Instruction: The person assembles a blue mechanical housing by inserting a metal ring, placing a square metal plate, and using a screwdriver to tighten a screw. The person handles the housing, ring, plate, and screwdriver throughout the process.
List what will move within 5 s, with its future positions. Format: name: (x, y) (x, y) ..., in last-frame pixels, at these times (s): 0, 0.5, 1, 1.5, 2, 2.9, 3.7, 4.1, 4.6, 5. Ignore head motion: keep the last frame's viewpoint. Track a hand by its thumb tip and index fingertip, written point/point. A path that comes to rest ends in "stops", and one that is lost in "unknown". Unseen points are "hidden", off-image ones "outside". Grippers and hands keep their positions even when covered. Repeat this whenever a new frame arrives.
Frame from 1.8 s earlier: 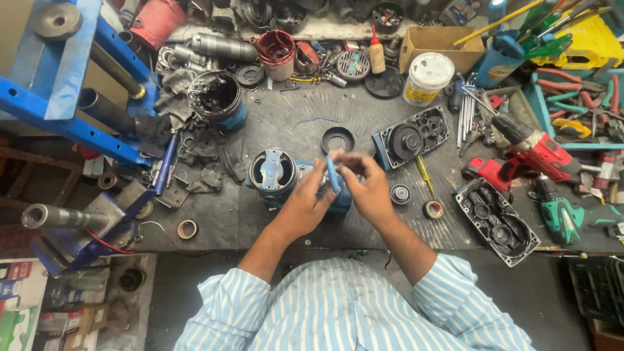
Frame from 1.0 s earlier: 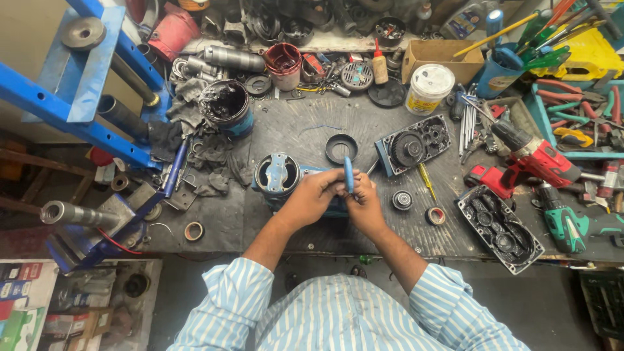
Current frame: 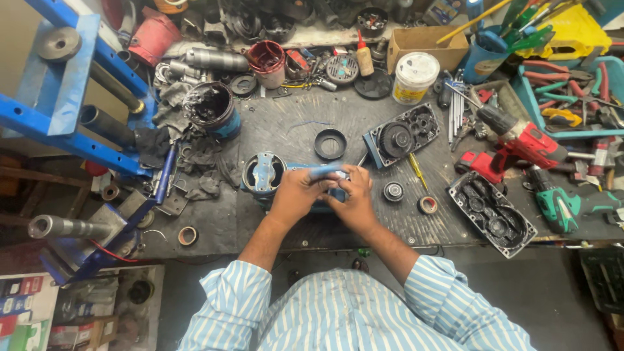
blue T-handle screwdriver: (325, 171) (326, 173) (314, 174) (316, 173) (310, 168) (262, 201) (269, 190) (273, 181) (274, 184) (280, 175)
left hand: (331, 182)/(335, 174) (328, 182)/(331, 176) (326, 182)/(331, 174) (328, 184)/(322, 176) (329, 182)/(322, 174) (292, 207)/(292, 204) (282, 188)/(280, 177) (287, 185)/(281, 182) (279, 190)/(279, 186) (274, 199)/(270, 183)
right hand: (325, 198)/(329, 184) (326, 196)/(329, 185) (325, 195)/(330, 185) (326, 196)/(329, 185) (330, 198)/(329, 188) (331, 192)/(327, 186) (416, 62)/(420, 57) (356, 101)/(367, 97) (283, 165)/(286, 165) (275, 183)/(288, 170)

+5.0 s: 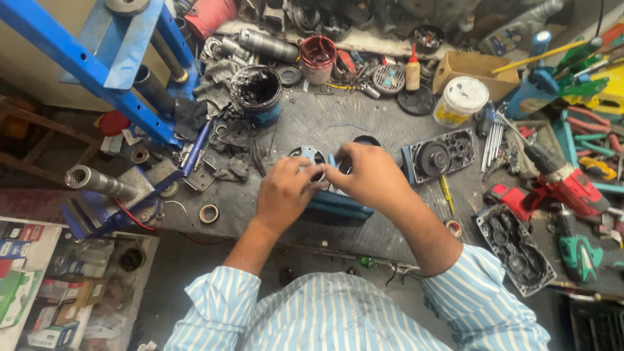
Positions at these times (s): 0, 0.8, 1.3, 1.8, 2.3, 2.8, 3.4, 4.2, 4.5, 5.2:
blue T-handle screwdriver: (331, 163) hidden hidden hidden hidden (327, 178) (338, 178) (335, 176) stops
left hand: (321, 186)/(320, 169) (307, 169)/(303, 142) (304, 163)/(301, 136) (306, 161)/(305, 135) (309, 163)/(309, 137) (314, 169)/(315, 144) (333, 187)/(328, 185) (328, 185)/(335, 183) (335, 187)/(328, 182) (338, 186)/(322, 182)
right hand: (326, 170)/(339, 159) (302, 173)/(323, 146) (312, 138)/(328, 152) (322, 151)/(328, 158) (311, 171)/(318, 163) (329, 171)/(327, 177) (329, 195)/(332, 186) stops

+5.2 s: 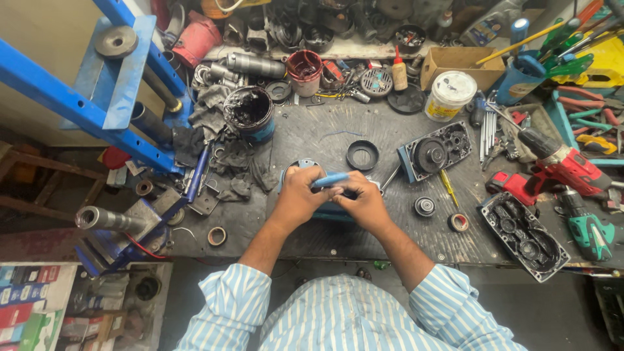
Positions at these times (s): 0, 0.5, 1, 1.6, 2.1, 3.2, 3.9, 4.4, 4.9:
blue T-handle screwdriver: (331, 180) (338, 184) (335, 182) (336, 178) (337, 186) (318, 175) (276, 156) (321, 155) (328, 150)
left hand: (340, 191)/(324, 190) (333, 195)/(334, 191) (332, 192)/(335, 188) (327, 189)/(334, 182) (335, 194)/(338, 189) (332, 189)/(333, 183) (305, 162)/(312, 166) (327, 167)/(328, 159) (337, 161)/(331, 158)
right hand: (333, 198)/(333, 188) (333, 199)/(336, 189) (331, 200)/(332, 192) (331, 199)/(334, 190) (332, 199)/(334, 191) (333, 203)/(335, 193) (348, 194)/(349, 185) (451, 76)/(460, 74) (381, 90)/(387, 85)

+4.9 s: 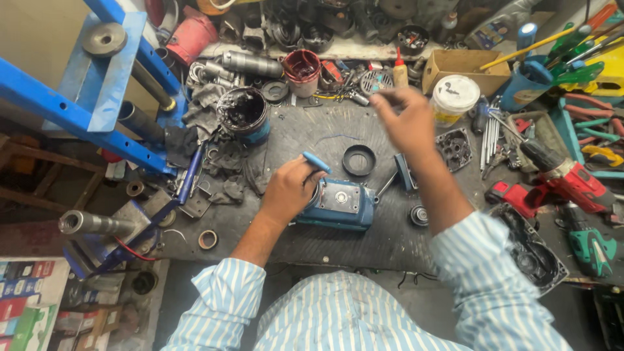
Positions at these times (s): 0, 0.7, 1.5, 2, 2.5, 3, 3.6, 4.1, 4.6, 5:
blue T-handle screwdriver: (316, 162) hidden hidden hidden (333, 151) (332, 170) (324, 166) (335, 165) stops
left hand: (325, 174)/(319, 170) (298, 179)/(296, 155) (293, 181)/(294, 160) (292, 179)/(291, 156) (292, 180)/(294, 163) (325, 190)/(328, 162) (332, 183)/(313, 176) (330, 178)/(332, 170) (335, 177)/(332, 170) (339, 179)/(340, 168)
right hand: (373, 100)/(380, 94) (306, 179)/(324, 140) (303, 154)/(318, 154) (303, 146)/(315, 159) (328, 153)/(322, 138) (328, 174)/(327, 179) (325, 190)/(328, 184) (329, 187)/(331, 178) stops

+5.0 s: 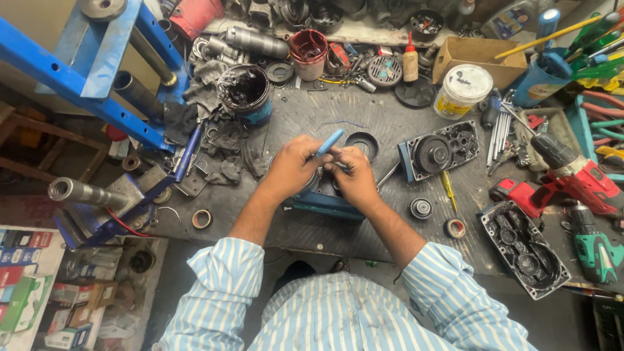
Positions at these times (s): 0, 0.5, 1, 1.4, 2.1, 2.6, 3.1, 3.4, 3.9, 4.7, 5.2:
blue T-handle screwdriver: (330, 142) (325, 140) (329, 137) (321, 136) (323, 137) (296, 134) (295, 135) (290, 131) (225, 149) (251, 169) (251, 169)
small dark screw: hidden hidden hidden hidden hidden (328, 154) (329, 154) (331, 155) (386, 122) (463, 75) (463, 75)
left hand: (332, 159)/(334, 148) (329, 159)/(335, 145) (324, 156)/(330, 144) (328, 158)/(319, 143) (326, 158)/(321, 148) (322, 148)/(318, 140) (323, 149)/(319, 144) (322, 148)/(318, 144) (250, 163)/(243, 154) (272, 189)/(257, 173) (301, 196)/(282, 136)
right hand: (327, 166)/(326, 157) (325, 166)/(327, 158) (326, 166)/(326, 156) (326, 174)/(329, 163) (327, 176)/(329, 163) (336, 160)/(333, 154) (336, 163)/(336, 155) (338, 165)/(336, 151) (438, 88)/(444, 81) (365, 172)/(373, 153) (346, 205)/(337, 165)

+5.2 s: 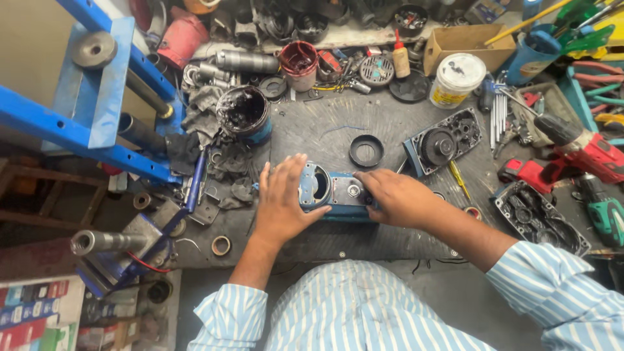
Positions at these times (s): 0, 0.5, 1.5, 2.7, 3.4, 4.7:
square metal plate: (350, 191) (356, 189) (367, 170) (377, 131) (382, 102) (397, 92)
blue mechanical housing: (333, 197) (347, 200) (351, 191) (351, 191) (351, 191) (348, 187)
left hand: (327, 210)/(303, 156) (345, 213)/(347, 181) (355, 180)/(355, 170) (356, 164)/(358, 136) (353, 160)/(355, 133) (344, 179)/(320, 149)
right hand: (373, 212)/(358, 174) (378, 206)/(364, 181) (383, 176)/(382, 167) (385, 130)/(389, 127) (376, 117)/(381, 93) (365, 212)/(370, 164)

